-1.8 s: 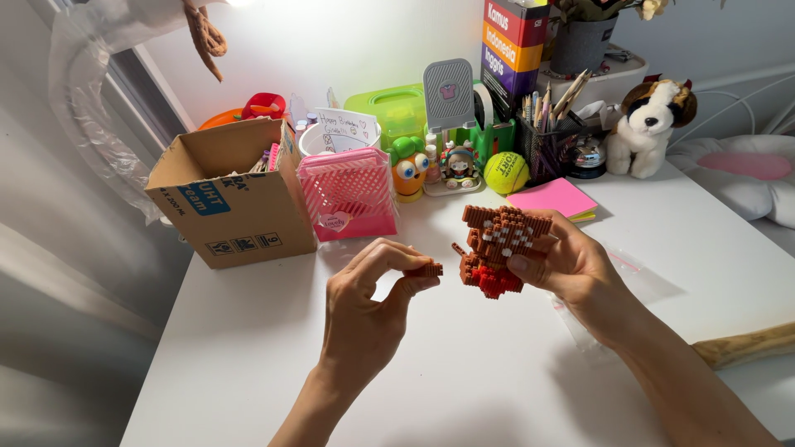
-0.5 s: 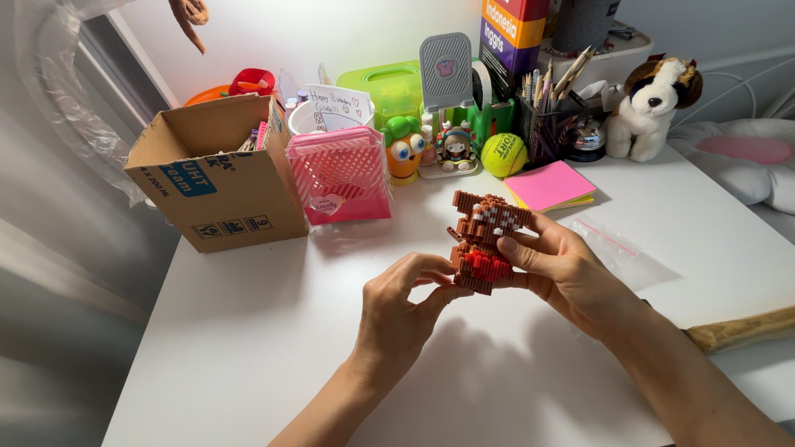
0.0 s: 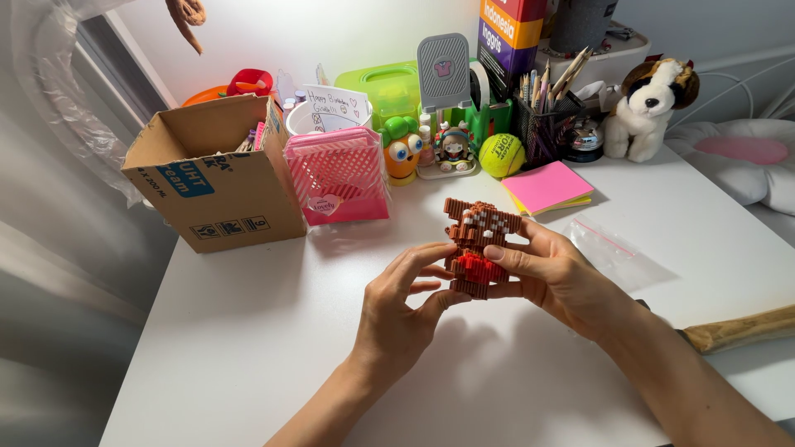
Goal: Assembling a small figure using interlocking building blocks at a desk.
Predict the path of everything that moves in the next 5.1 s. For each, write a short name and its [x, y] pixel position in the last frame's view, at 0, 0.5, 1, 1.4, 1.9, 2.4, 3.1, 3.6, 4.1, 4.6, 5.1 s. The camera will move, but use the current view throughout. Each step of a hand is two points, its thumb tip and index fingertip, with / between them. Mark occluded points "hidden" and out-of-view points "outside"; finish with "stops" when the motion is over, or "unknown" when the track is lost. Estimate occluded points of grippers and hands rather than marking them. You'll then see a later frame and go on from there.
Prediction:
brown and red block figure: [481, 246] [479, 257] [485, 252] [484, 247] [482, 246] [478, 244] [459, 265] [452, 264] [462, 247] [483, 238] [478, 239]
small brown block chunk: [465, 287] [470, 295] [470, 285] [467, 281] [464, 282] [460, 280] [454, 304] [455, 307] [455, 290] [457, 282] [450, 279]
left hand: [464, 296]/[454, 246] [470, 303]/[453, 261] [468, 292]/[448, 261] [464, 288]/[457, 273] [464, 288]/[454, 276] [462, 285]/[450, 283] [455, 318]/[452, 232] [457, 316]/[438, 223] [455, 298]/[413, 222] [461, 293]/[450, 271] [455, 292]/[444, 272]
right hand: [495, 249]/[471, 220] [496, 257]/[466, 232] [505, 241]/[467, 235] [500, 238]/[464, 221] [495, 241]/[461, 219] [492, 243]/[462, 226] [468, 264]/[448, 240] [470, 258]/[452, 252] [488, 247]/[454, 225] [499, 253]/[473, 202] [493, 251]/[470, 210]

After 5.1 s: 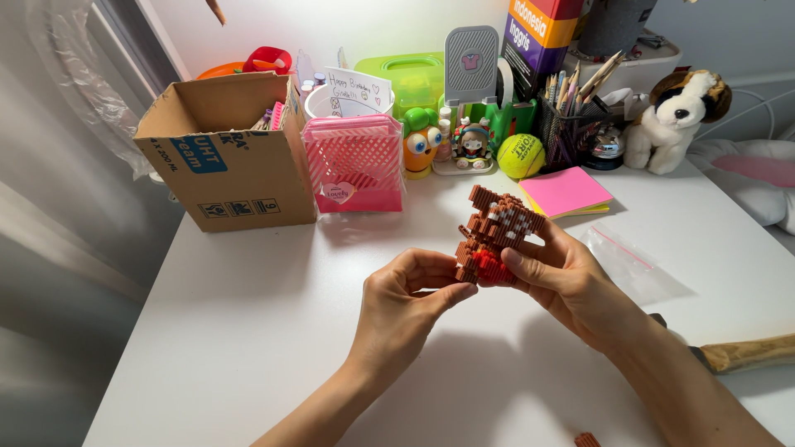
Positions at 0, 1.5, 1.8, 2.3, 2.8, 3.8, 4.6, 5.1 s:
brown and red block figure: [497, 236] [512, 232] [495, 255] [481, 291] [478, 291] [472, 291] stops
small brown block chunk: [467, 273] [443, 292] stops
thin brown block strip: [465, 231] [439, 240] [422, 258] [460, 234] [488, 244] [478, 261] stops
left hand: [469, 288]/[458, 268] [433, 242]/[435, 228] [412, 260]/[421, 253] [448, 240]/[453, 232] [474, 263]/[465, 204] [467, 280]/[477, 253] [463, 282]/[468, 257] [473, 298]/[476, 258]
right hand: [511, 250]/[489, 208] [508, 238]/[499, 215] [498, 275]/[499, 237] [502, 328]/[484, 254] [502, 256]/[497, 240] [501, 272]/[486, 259] stops

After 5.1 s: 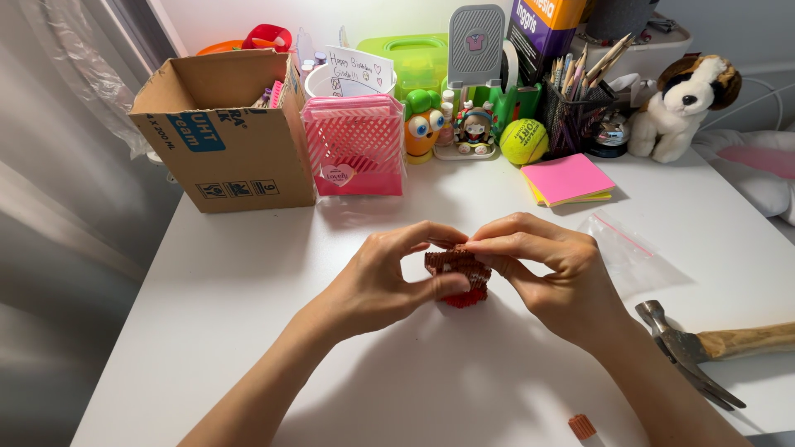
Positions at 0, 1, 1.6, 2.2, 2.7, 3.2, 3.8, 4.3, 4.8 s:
brown and red block figure: [460, 276] [459, 274] [407, 217] [448, 242] [485, 222] [481, 219] [483, 212] [450, 143] [463, 185]
small brown block chunk: [427, 281] [427, 281] [427, 281] [431, 275] [433, 273] [448, 252] [548, 387] hidden hidden
thin brown block strip: [461, 247] [462, 249] [473, 277] [458, 289] stops
left hand: [463, 284]/[465, 244] [461, 287]/[462, 243] [389, 203]/[404, 204] [438, 242]/[439, 223] [434, 281]/[432, 263] [449, 262]/[445, 255] [444, 250]/[441, 248] [552, 410]/[575, 363] [420, 329]/[450, 296]
right hand: [489, 261]/[470, 246] [488, 260]/[471, 245] [491, 288]/[482, 278] [457, 272]/[449, 227] [477, 239]/[485, 212] [482, 229]/[469, 201] [488, 215]/[464, 204] [452, 155]/[447, 137] [456, 195]/[448, 155]

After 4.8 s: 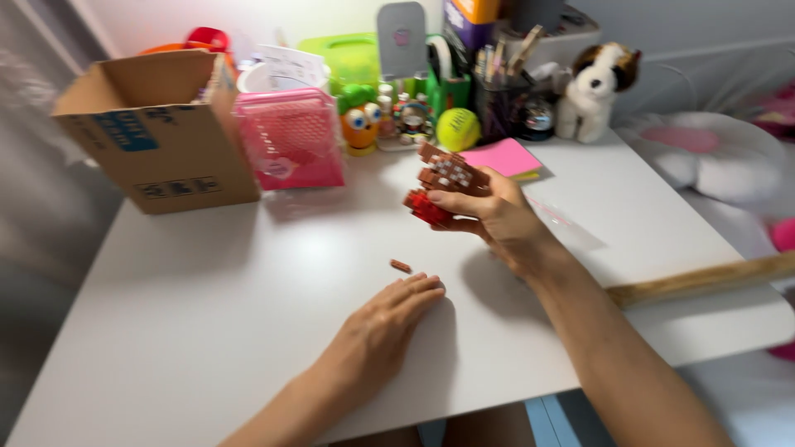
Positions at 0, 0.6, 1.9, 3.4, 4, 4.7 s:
brown and red block figure: [445, 186] [469, 231] [439, 202] [439, 202] [439, 202] hidden
left hand: [409, 325]/[436, 291] [426, 297]/[406, 244] [412, 255]/[429, 243] [488, 261]/[478, 240] [502, 313]/[464, 306] unknown
right hand: [434, 194]/[426, 158] [460, 245]/[464, 222] [448, 202]/[461, 165] [642, 247]/[645, 231] [608, 251]/[575, 211] unknown

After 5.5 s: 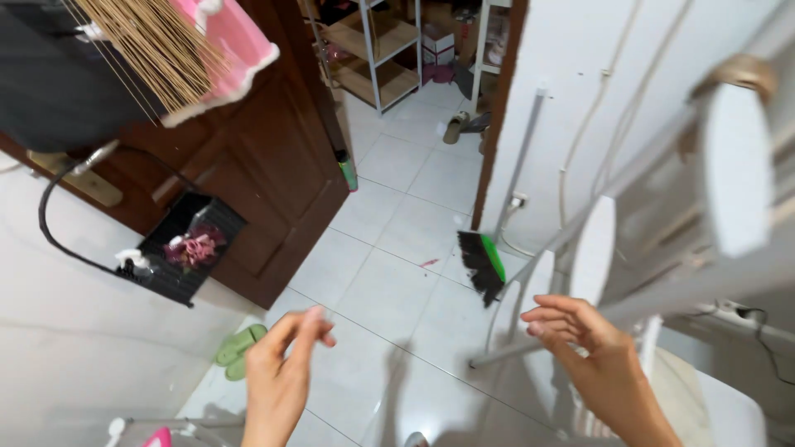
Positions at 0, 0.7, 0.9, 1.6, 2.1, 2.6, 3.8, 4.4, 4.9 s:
pink-handled crochet hook: [429, 263] [429, 263] [429, 263] [429, 263] [428, 252] [415, 173] [661, 177] hidden hidden
left hand: [318, 320]/[326, 326] [341, 153]/[350, 166] [356, 203]/[363, 208] [388, 234]/[393, 232] [390, 238]/[394, 238] [415, 161]/[426, 171] [682, 133]/[691, 171] unknown
right hand: [542, 329]/[538, 298] [411, 165]/[412, 164] [413, 231]/[413, 230] [423, 255]/[425, 260] [424, 254]/[429, 258] [416, 181]/[413, 182] [639, 206]/[646, 193] unknown

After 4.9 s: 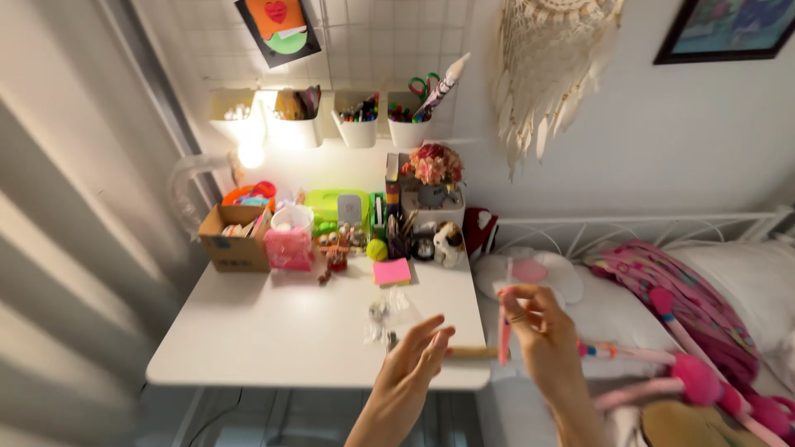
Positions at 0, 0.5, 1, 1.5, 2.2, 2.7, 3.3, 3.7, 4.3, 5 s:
pink-handled crochet hook: [504, 329] [449, 139] [420, 121] hidden hidden hidden hidden hidden hidden hidden
left hand: [439, 340]/[446, 320] [411, 266]/[413, 268] [396, 267]/[396, 275] [400, 285]/[401, 293] [364, 242]/[359, 254] outside unknown
right hand: [507, 301]/[505, 294] [468, 184]/[469, 183] [409, 211]/[416, 204] [419, 204]/[420, 203] [402, 209]/[400, 210] [329, 318]/[320, 315] unknown

